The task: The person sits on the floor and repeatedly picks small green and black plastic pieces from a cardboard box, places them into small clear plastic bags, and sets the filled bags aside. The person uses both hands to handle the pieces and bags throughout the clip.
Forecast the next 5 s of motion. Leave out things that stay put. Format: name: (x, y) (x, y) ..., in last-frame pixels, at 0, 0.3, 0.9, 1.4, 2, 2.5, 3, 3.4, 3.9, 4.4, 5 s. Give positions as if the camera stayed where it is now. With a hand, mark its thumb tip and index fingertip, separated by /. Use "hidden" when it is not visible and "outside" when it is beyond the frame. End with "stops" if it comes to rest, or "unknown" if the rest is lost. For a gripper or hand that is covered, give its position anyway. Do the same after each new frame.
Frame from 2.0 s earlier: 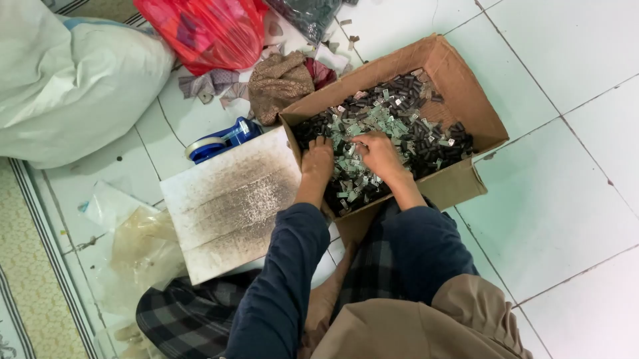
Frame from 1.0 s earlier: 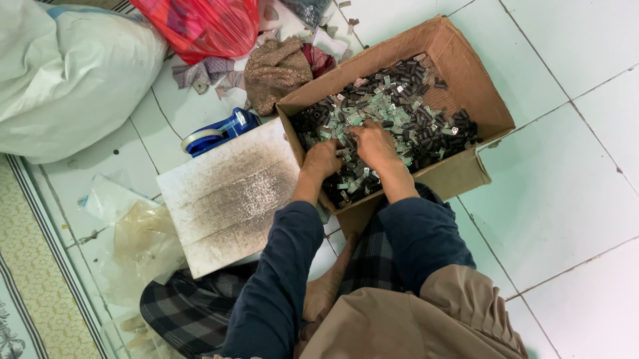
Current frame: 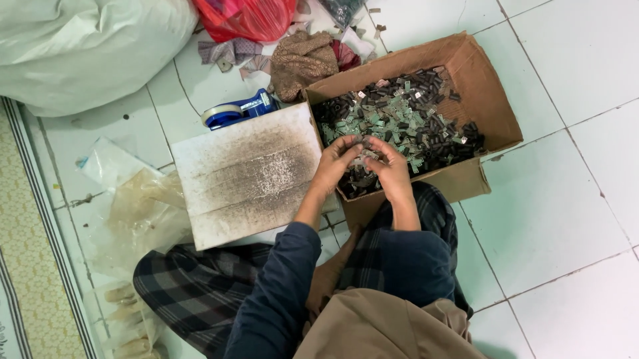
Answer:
flat green piece: (363, 152) (367, 149) (354, 144) (264, 175) (255, 171) stops
flat green piece: hidden hidden hidden hidden hidden hidden (385, 135) (338, 152) (248, 187) stops
left hand: (364, 146)/(362, 137) (359, 145)/(358, 139) (357, 152)/(351, 142) (268, 180)/(263, 177) (323, 158)/(328, 144) (353, 175)/(357, 182) (355, 167)/(358, 162) (325, 167)/(324, 165) (249, 193)/(234, 191) (358, 155)/(362, 150) (354, 151)/(358, 140)
right hand: (367, 158)/(370, 138) (373, 159)/(374, 135) (360, 151)/(362, 144) (269, 178)/(265, 173) (347, 134)/(343, 127) (377, 158)/(373, 153) (385, 138)/(386, 134) (341, 150)/(341, 144) (262, 188)/(256, 179) (377, 154)/(372, 149) (372, 161)/(371, 160)

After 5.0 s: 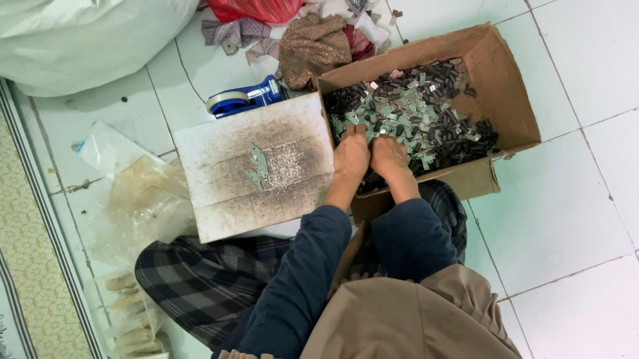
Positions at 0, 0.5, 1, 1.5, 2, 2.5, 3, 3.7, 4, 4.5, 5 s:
flat green piece: hidden (371, 130) (322, 171) (266, 186) stops
flat green piece: hidden hidden hidden hidden hidden hidden hidden hidden (378, 142) (364, 110) (360, 113)
left hand: (359, 142)/(364, 132) (369, 129)/(367, 123) (316, 165)/(317, 162) (248, 190)/(234, 177) (361, 156)/(369, 150) (355, 154)/(349, 141) (367, 162)/(361, 135) (380, 151)/(380, 140) (377, 145)/(378, 139) (365, 120)/(365, 120) (365, 124)/(361, 122)
right hand: (377, 153)/(376, 153) (367, 135)/(368, 130) (317, 173)/(318, 159) (267, 194)/(259, 176) (390, 130)/(389, 122) (415, 136)/(416, 131) (408, 133)/(407, 121) (399, 139)/(399, 141) (388, 137)/(384, 138) (371, 149)/(370, 136) (388, 144)/(386, 131)

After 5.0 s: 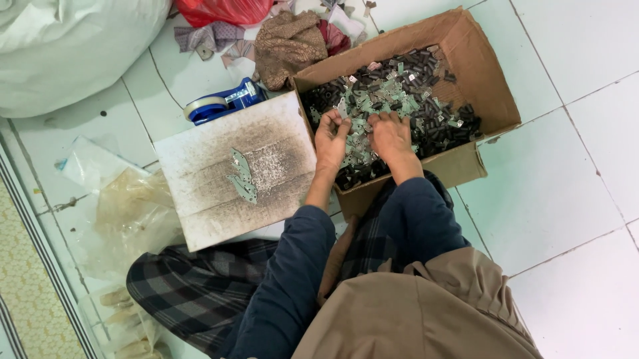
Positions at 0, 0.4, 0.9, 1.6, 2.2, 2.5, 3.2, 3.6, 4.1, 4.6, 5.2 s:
flat green piece: (341, 108) (343, 122) (259, 196) (246, 195) stops
left hand: (347, 118)/(343, 117) (346, 129)/(343, 128) (268, 206)/(261, 200) (347, 161)/(352, 149) (357, 153)/(343, 132) (357, 158)/(348, 141) (354, 158)/(346, 149) (354, 143)/(350, 141) (344, 141)/(341, 124) (344, 138)/(348, 130) (345, 139)/(349, 130)
right hand: (374, 137)/(371, 124) (373, 131)/(372, 128) (294, 193)/(290, 185) (371, 130)/(365, 124) (369, 153)/(379, 137) (368, 150)/(376, 143) (382, 135)/(377, 119) (382, 132)/(371, 126) (372, 145)/(373, 148) (362, 153)/(366, 149) (363, 145)/(368, 143)

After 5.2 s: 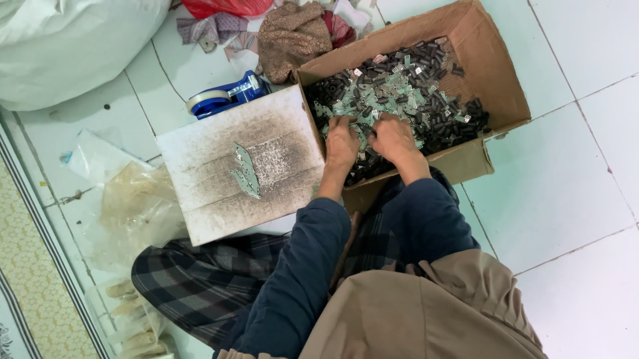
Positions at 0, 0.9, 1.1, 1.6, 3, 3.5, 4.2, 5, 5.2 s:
small clear plastic bag: (136, 193) (136, 193) (136, 193) (136, 193) (136, 193) (144, 200) (130, 180) (211, 166) (228, 199)
left hand: (352, 128)/(356, 119) (352, 114)/(351, 114) (354, 117)/(351, 113) (349, 118)/(347, 112) (159, 233)/(160, 222) (131, 230)/(117, 225) (103, 243)/(99, 234) (141, 246)/(149, 236) (142, 277)/(153, 274)
right hand: (370, 134)/(375, 132) (376, 125)/(378, 124) (369, 135)/(374, 125) (386, 110)/(387, 108) (209, 224)/(199, 225) (139, 207)/(133, 208) (68, 183)/(66, 181) (172, 144)/(178, 146) (211, 175)/(216, 144)

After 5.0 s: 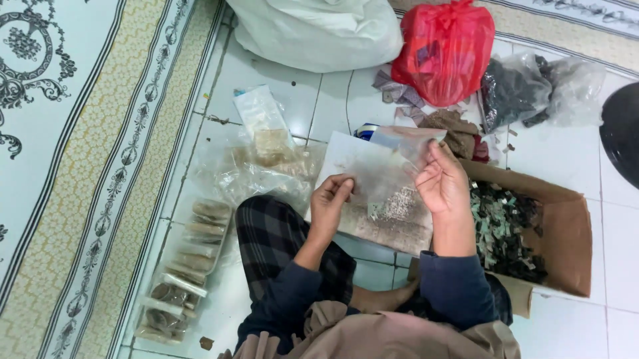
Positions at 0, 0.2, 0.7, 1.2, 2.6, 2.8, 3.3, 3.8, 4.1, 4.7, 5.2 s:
small clear plastic bag: (391, 165) (388, 191) (359, 222) (340, 232) (369, 194) (355, 191) (377, 201) (369, 192) (374, 193) (371, 199) (381, 197)
left hand: (350, 182)/(354, 180) (358, 201)/(358, 204) (367, 225)/(350, 199) (337, 222)/(340, 210) (359, 183)/(366, 178) (344, 180)/(348, 178) (359, 188)/(365, 183) (350, 177)/(357, 173) (358, 185)/(368, 182) (358, 187)/(364, 182) (365, 181)/(370, 177)
right hand: (433, 144)/(434, 146) (438, 174)/(447, 159) (380, 228)/(382, 220) (391, 187)/(393, 183) (364, 205)/(378, 194) (369, 205)/(371, 198) (419, 196)/(429, 178) (399, 174)/(401, 167) (367, 202)/(379, 192) (367, 204)/(370, 200) (434, 190)/(436, 180)

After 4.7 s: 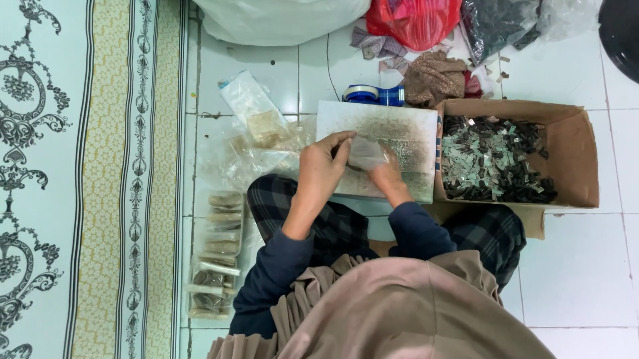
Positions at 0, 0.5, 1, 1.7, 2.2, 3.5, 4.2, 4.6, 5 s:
left hand: (346, 143)/(352, 137) (354, 137)/(359, 132) (351, 143)/(358, 133) (347, 135)/(352, 124) (351, 138)/(357, 117) (359, 150)/(365, 131) (358, 149)/(363, 130) (361, 151)/(366, 130) (361, 148)/(367, 125)
right hand: (368, 160)/(370, 156) (421, 130)/(421, 120) (385, 134)/(386, 126) (387, 138)/(388, 125) (392, 155)/(392, 151) (368, 220)/(372, 216) (377, 216)/(378, 212) (393, 152)/(400, 145) (394, 150)/(397, 144)

